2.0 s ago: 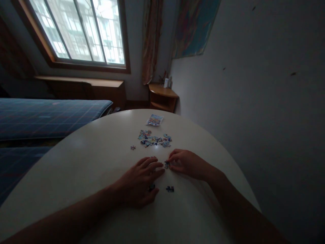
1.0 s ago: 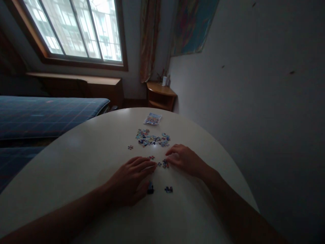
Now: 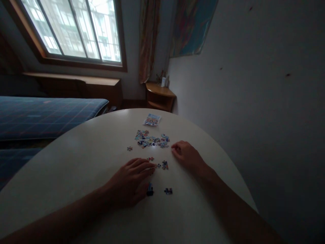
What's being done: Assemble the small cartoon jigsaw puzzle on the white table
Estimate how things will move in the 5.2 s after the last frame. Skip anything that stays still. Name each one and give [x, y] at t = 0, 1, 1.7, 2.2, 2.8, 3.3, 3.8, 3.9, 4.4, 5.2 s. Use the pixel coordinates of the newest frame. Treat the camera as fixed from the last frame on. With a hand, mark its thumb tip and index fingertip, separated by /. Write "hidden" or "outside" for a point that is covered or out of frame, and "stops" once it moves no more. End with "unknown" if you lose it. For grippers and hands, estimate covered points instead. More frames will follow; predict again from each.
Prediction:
blue jigsaw piece: hidden hidden [172, 148] [175, 151] [175, 153] [169, 156] [137, 188] [135, 191] [133, 193] [132, 194]
left hand: [147, 184]/[158, 172] [145, 177]/[158, 168] [134, 160]/[140, 153] [133, 162]/[139, 153] [136, 165]/[141, 159] [133, 160]/[137, 157] [137, 188]/[136, 193] [133, 190]/[132, 196] [131, 189]/[125, 196] [125, 146]/[125, 146]
right hand: [174, 150]/[172, 149] [173, 147]/[172, 145] [174, 150]/[173, 149] [176, 152]/[174, 150] [174, 154]/[173, 152] [170, 158]/[168, 158] [140, 191]/[142, 186] [139, 195]/[139, 189] [145, 201]/[139, 199] [145, 202]/[144, 193]

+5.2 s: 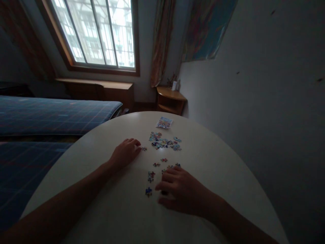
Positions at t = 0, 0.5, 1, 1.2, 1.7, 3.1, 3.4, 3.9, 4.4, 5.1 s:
pale patterned jigsaw piece: [144, 148] [144, 149] [158, 160] [162, 163] [162, 162] [164, 170] [167, 169] [165, 169] [168, 167] [164, 170]
left hand: [140, 147]/[139, 146] [144, 149]/[144, 149] [156, 158]/[156, 159] [161, 164]/[161, 166] [160, 161]/[160, 162] [163, 167]/[162, 168] [164, 169]/[164, 171] [161, 167]/[163, 169] [163, 169]/[165, 168] [162, 169]/[161, 170]
right hand: [160, 201]/[158, 192] [171, 170]/[170, 170] [165, 168]/[163, 160] [163, 171]/[160, 162] [164, 169]/[163, 163] [161, 177]/[167, 170] [162, 172]/[171, 170] [161, 175]/[167, 168] [163, 170]/[173, 171] [162, 176]/[165, 168]

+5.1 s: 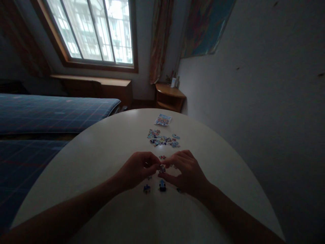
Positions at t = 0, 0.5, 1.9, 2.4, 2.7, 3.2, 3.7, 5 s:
pale patterned jigsaw piece: [162, 167] [162, 168] [168, 166] [168, 161] [168, 158] [168, 158] [169, 159] [169, 161]
left hand: [160, 166]/[159, 167] [159, 166]/[159, 167] [156, 175]/[164, 176] [156, 174]/[166, 167] [156, 175]/[165, 159] [157, 174]/[165, 160] [157, 175]/[165, 160] [158, 185]/[171, 168]
right hand: [160, 173]/[163, 165] [161, 175]/[166, 166] [172, 171]/[172, 167] [171, 164]/[170, 160] [170, 159]/[169, 156] [169, 159]/[169, 156] [170, 161]/[169, 157] [171, 161]/[168, 160]

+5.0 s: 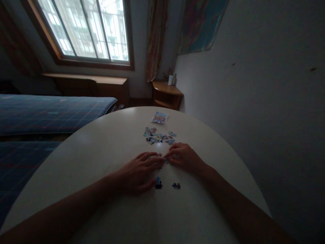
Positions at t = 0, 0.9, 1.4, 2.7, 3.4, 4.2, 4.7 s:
left hand: [154, 182]/[167, 165] [153, 176]/[164, 168] [151, 165]/[160, 163] [148, 158]/[155, 153] [148, 156]/[154, 152] [146, 146]/[151, 144] [155, 130]/[157, 129]
right hand: [168, 158]/[165, 158] [170, 155]/[168, 155] [170, 155]/[168, 156] [166, 162]/[166, 159] [178, 147]/[176, 147] stops

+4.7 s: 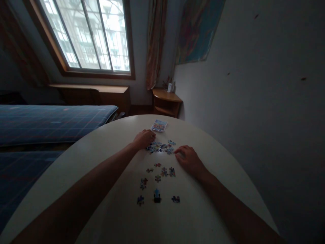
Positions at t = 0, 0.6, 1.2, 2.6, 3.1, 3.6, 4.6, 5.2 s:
reddish patterned jigsaw piece: [153, 139] [155, 149] [158, 164] stops
left hand: [154, 139]/[156, 137] [154, 152]/[155, 150] [157, 166]/[154, 159] [148, 176]/[162, 171] [150, 178]/[161, 171] [149, 178]/[162, 172] [139, 155]/[144, 153] [140, 157]/[146, 152]
right hand: [177, 155]/[174, 153] [175, 154]/[173, 152] [159, 168]/[158, 166] [163, 168]/[159, 164] [165, 167]/[161, 164] [165, 176]/[163, 168] [180, 152]/[179, 152] [179, 153]/[176, 151]

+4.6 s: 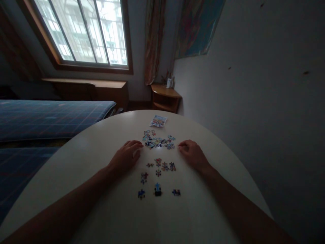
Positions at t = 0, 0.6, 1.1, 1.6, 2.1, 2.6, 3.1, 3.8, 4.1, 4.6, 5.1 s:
black and white jigsaw piece: hidden hidden [149, 144] [144, 145] stops
dark blue jigsaw piece: hidden hidden hidden hidden [140, 144] [153, 153] [159, 158] [159, 163] [157, 160] [158, 161] [159, 162]
left hand: [139, 151]/[144, 148] [141, 152]/[146, 147] [144, 149]/[150, 148] [141, 146]/[143, 145] [140, 145]/[140, 143] [151, 157]/[152, 156] [155, 164]/[156, 160] [157, 166]/[157, 162] [156, 165]/[156, 160] [153, 159]/[155, 160] [154, 160]/[155, 161]
right hand: [180, 147]/[179, 147] [179, 148]/[176, 146] [178, 148]/[176, 146] [178, 148]/[176, 146] [177, 149]/[175, 146] [162, 155]/[159, 155] [161, 160]/[159, 163] [160, 159]/[159, 164] [159, 160]/[156, 156] [156, 165]/[162, 163] [156, 167]/[157, 161]

